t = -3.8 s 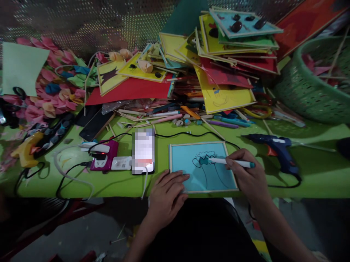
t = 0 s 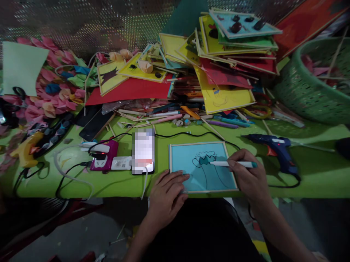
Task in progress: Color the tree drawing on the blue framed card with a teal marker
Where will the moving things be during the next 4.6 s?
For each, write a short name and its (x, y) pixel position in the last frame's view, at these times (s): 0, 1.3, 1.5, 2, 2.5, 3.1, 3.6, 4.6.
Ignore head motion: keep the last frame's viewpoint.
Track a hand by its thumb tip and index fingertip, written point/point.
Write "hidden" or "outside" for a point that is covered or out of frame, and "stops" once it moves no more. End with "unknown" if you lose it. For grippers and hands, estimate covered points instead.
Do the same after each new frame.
white marker with teal end: (234, 164) (231, 160) (231, 160) (231, 160) (234, 155) (235, 156) (239, 156) (232, 159)
left hand: (185, 193)/(186, 192) (186, 193)/(187, 191) (186, 193)/(187, 192) (185, 192)/(188, 191) (184, 189)/(189, 185) (181, 184)/(182, 183) (180, 189)/(183, 184) (182, 191)/(183, 191)
right hand: (228, 160)/(231, 164) (226, 157)/(228, 160) (226, 156)/(228, 159) (226, 157)/(228, 160) (231, 152)/(231, 153) (231, 154)/(228, 150) (233, 154)/(227, 150) (226, 158)/(228, 155)

